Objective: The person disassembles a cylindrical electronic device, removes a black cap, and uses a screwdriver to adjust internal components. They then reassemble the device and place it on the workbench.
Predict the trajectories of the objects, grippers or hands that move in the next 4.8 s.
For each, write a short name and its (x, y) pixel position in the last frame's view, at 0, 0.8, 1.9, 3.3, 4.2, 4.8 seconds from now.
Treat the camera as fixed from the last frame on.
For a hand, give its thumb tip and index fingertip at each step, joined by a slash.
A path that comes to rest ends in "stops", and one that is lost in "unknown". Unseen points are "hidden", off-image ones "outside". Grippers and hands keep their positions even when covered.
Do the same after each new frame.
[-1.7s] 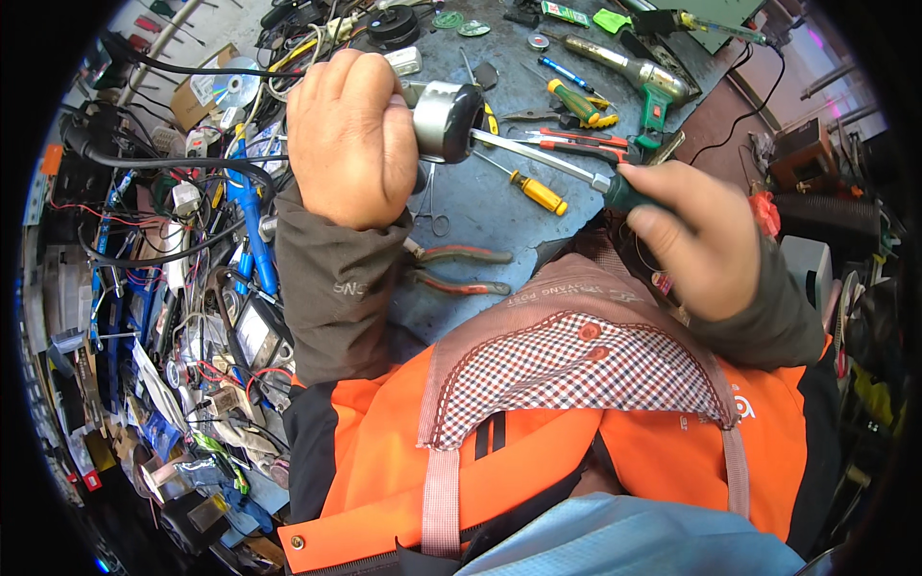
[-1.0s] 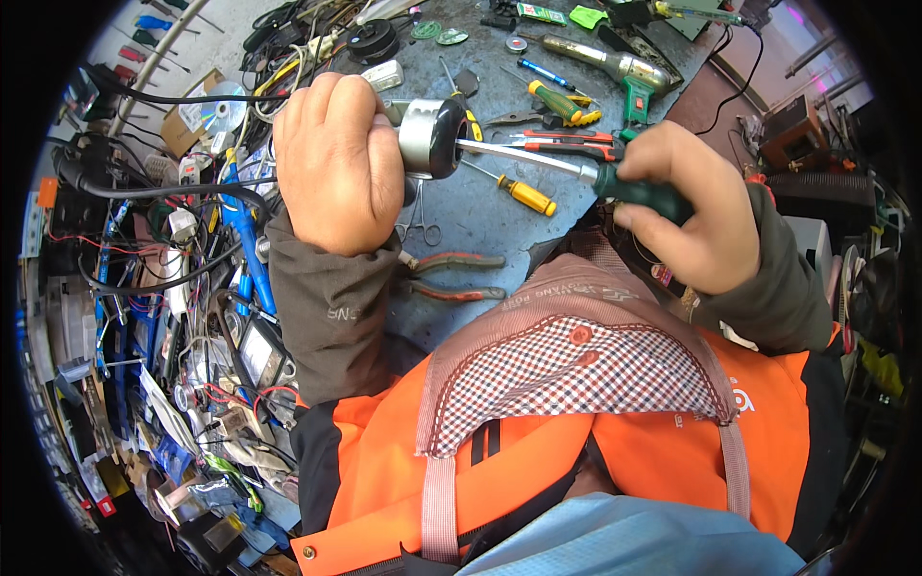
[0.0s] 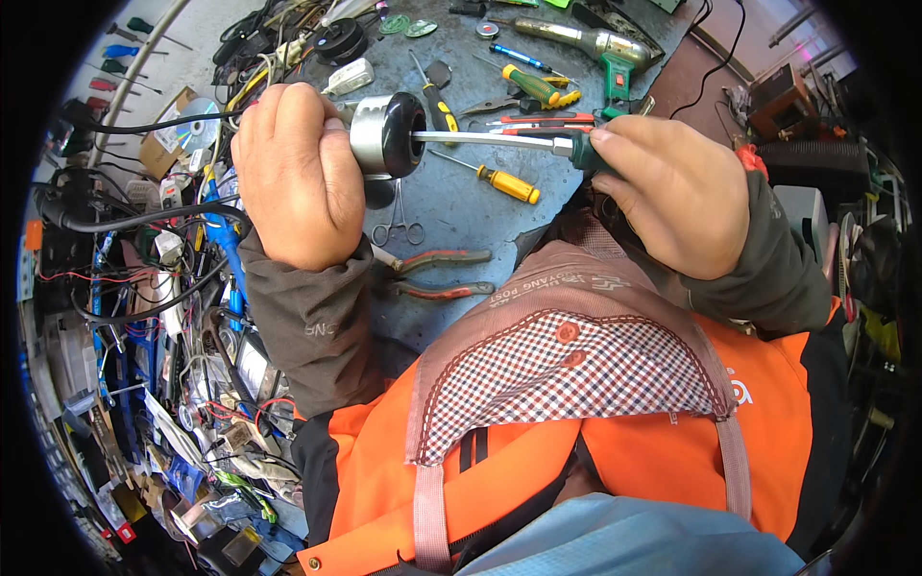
black massage gun with open housing: (356, 135) (355, 135) (365, 137) (369, 133) (374, 138) (356, 100)
large screwdriver with dark green handle: (576, 148) (575, 163) (592, 157) (579, 171) (583, 166) (568, 35)
left hand: (335, 123)/(329, 122) (332, 122)/(328, 121) (337, 114)/(342, 115) (352, 122)/(345, 119) (354, 117)/(345, 115) (359, 121)/(342, 80)
right hand: (619, 178)/(602, 134) (610, 179)/(581, 129) (613, 195)/(580, 136) (617, 207)/(576, 158) (615, 183)/(583, 148) (569, 17)/(568, 1)

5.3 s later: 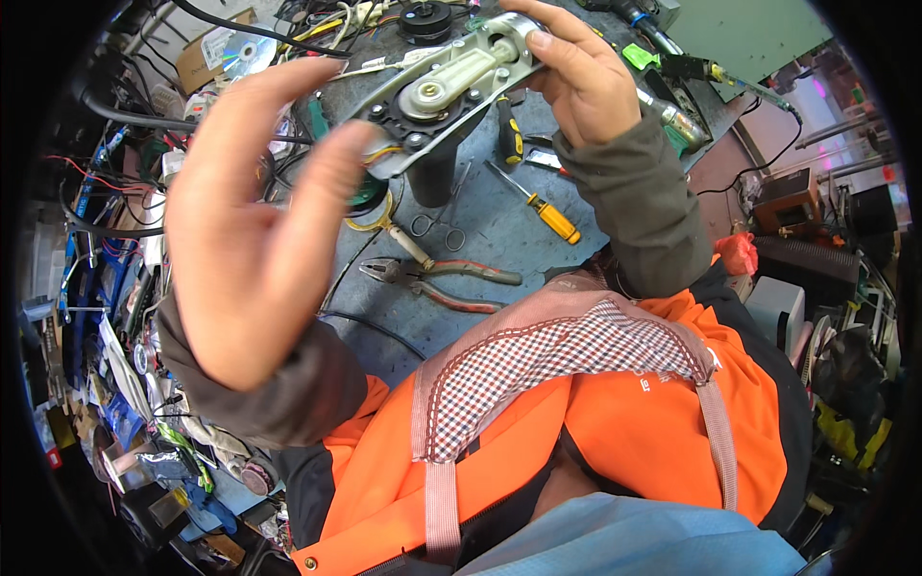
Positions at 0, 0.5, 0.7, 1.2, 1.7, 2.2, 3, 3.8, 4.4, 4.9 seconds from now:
black massage gun with open housing: (436, 108) (480, 105) (470, 102) (464, 104) (434, 115) (418, 107) (383, 63) (387, 65) (270, 87) (270, 89)
left hand: (354, 137)/(340, 66) (433, 66)/(461, 75) (416, 56)/(453, 61) (410, 90)/(449, 57) (443, 104)/(436, 77) (360, 64)/(434, 57) (301, 13)/outside (300, 10)/outside (184, 77)/(280, 22) (170, 92)/(287, 23)
right hand: (528, 44)/(506, 8) (485, 3)/outside (464, 5)/outside (464, 51)/(475, 53) (538, 68)/(522, 46) (444, 18)/outside outside outside (404, 152)/(313, 100) (381, 181)/(330, 141)

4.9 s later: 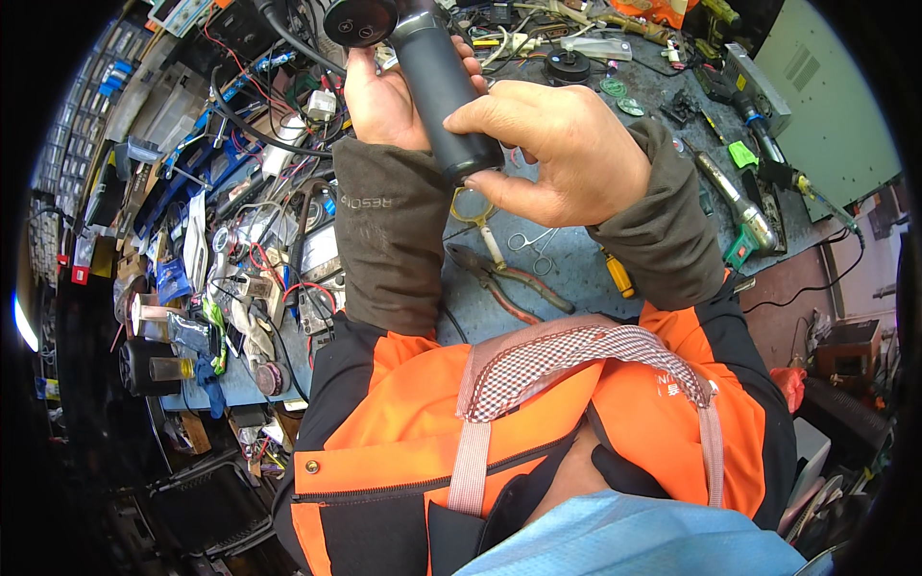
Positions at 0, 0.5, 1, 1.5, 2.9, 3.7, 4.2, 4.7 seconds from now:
black massage gun with open housing: (432, 79) (440, 80) (457, 85) (510, 102) (519, 96) (490, 35) (441, 39) (441, 48)
left hand: (350, 45)/(456, 34) (352, 35)/(471, 34) (360, 33)/(489, 38) (407, 32)/(535, 50) (427, 45)/(526, 37) (493, 50)/(471, 11) (517, 51)/(481, 24) (501, 63)/(459, 47)
right hand: (489, 174)/(464, 131) (503, 181)/(470, 144) (487, 200)/(470, 163) (530, 51)/outside (537, 83)/(549, 42) (532, 105)/(610, 18) (578, 34)/(545, 27) (571, 39)/(575, 20)

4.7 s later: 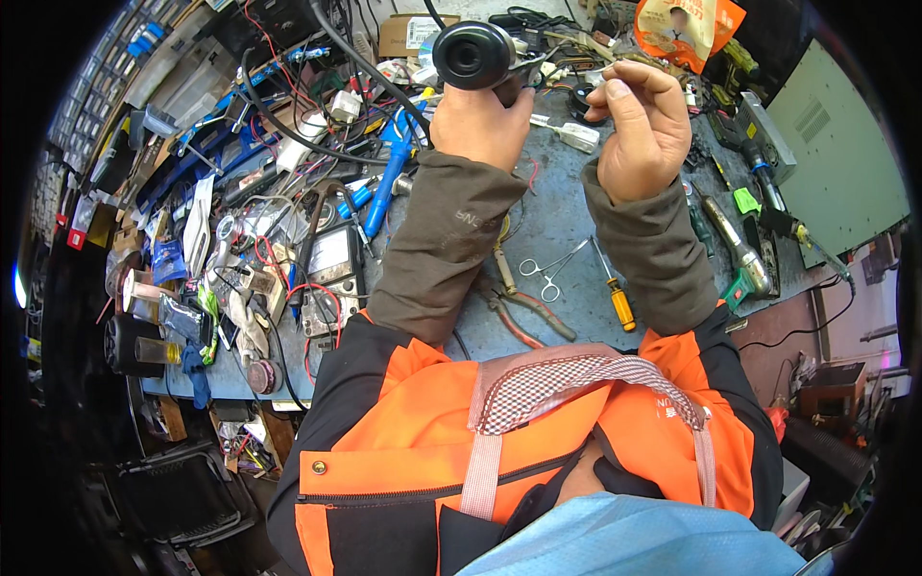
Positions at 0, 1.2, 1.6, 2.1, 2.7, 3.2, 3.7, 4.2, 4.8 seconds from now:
black massage gun with open housing: (483, 69) (482, 69) (478, 75) (520, 94) (542, 88) (552, 91) (581, 112) (537, 185) (565, 109)
black flat massage head attachment: (697, 157) (697, 157) (697, 157) (689, 153) (702, 111) (654, 136) (587, 238) (516, 283) (604, 218)
left hand: (538, 92)/(499, 71) (533, 102)/(511, 86) (516, 93)/(507, 74) (567, 100)/(548, 82) (557, 109)/(527, 90) (567, 108)/(531, 89) (592, 129)/(555, 113) (576, 114)/(575, 93) (586, 132)/(574, 110)
right hand: (613, 82)/(619, 64) (767, 102)/(770, 90) (838, 166)/(835, 154) (694, 164)/(696, 154) (703, 126)/(706, 103) (657, 144)/(664, 121) (747, 135)/(759, 105) (526, 298)/(514, 272) (624, 228)/(617, 196)

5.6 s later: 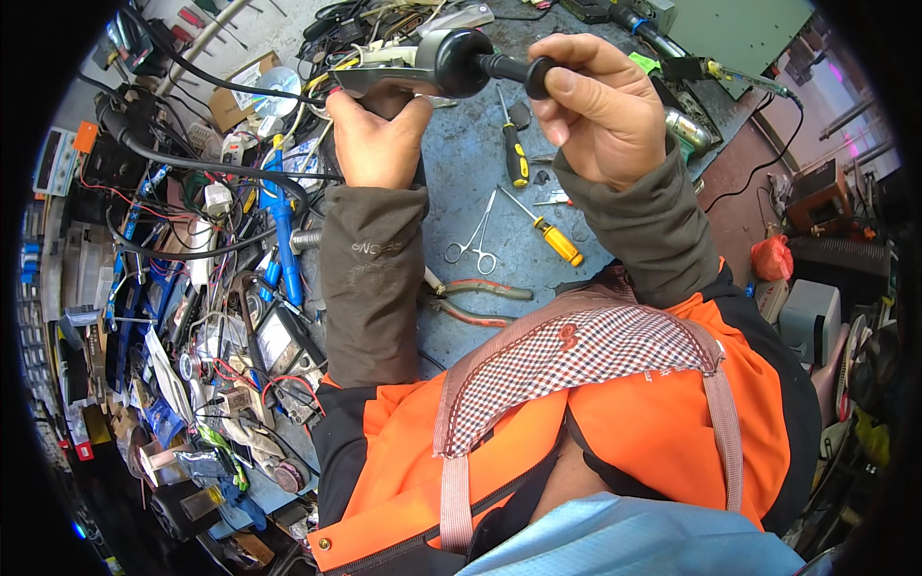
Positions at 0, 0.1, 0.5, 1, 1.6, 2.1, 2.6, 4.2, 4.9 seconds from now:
black massage gun with open housing: (401, 81) (400, 81) (412, 83) (414, 87) (439, 92) (440, 94) (459, 110) (644, 217) (647, 221)
black flat massage head attachment: (519, 72) (517, 77) (517, 80) (523, 81) (559, 116) (555, 118) (654, 191) hidden hidden
left hand: (421, 95)/(379, 86) (425, 96)/(381, 86) (434, 104)/(389, 93) (437, 102)/(390, 96) (444, 114)/(396, 101) (443, 110)/(398, 102) (482, 101)/(396, 78) (581, 241)/(575, 165) (590, 249)/(580, 163)
right hand: (565, 77)/(537, 44) (561, 83)/(534, 52) (550, 84)/(531, 59) (553, 83)/(539, 49) (624, 27)/outside (577, 32)/outside (538, 48)/(517, 50) (509, 72)/(499, 72) (503, 75)/(495, 75)

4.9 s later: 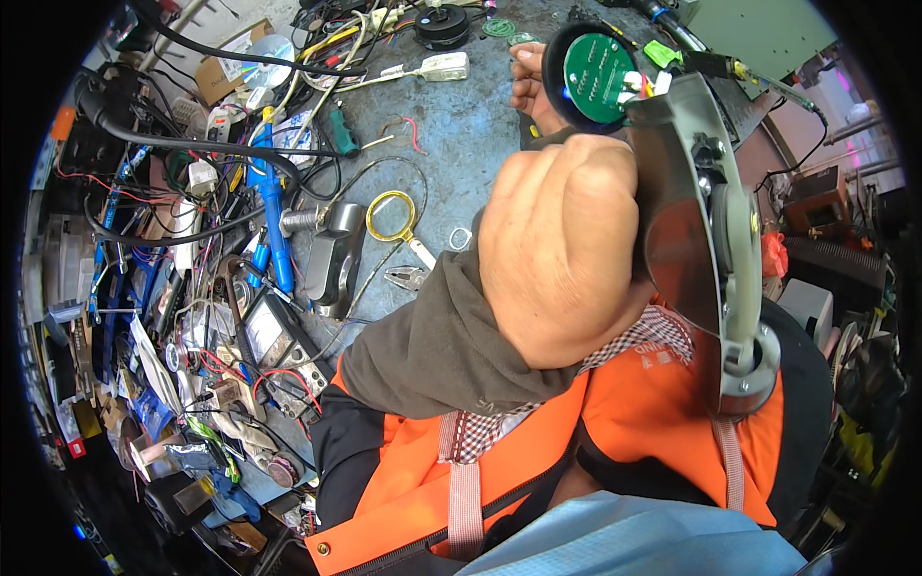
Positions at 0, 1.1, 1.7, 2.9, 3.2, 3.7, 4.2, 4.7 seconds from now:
black massage gun with open housing: (691, 233) (691, 224) (697, 187) (696, 191) (698, 191) (701, 193) (711, 214) (703, 215)
black flat massage head attachment: hidden hidden (734, 364) (740, 371) (740, 370) (740, 370) (709, 409) (712, 406)
left hand: (622, 253)/(633, 165) (628, 259)/(628, 165) (648, 204)/(619, 137) (652, 219)/(620, 153) (653, 220)/(622, 154) (653, 221)/(624, 158) (635, 193)/(618, 160) (637, 201)/(625, 173)
right hand: (524, 52)/(515, 51) (523, 61)/(512, 63) (517, 63)/(505, 60) stops

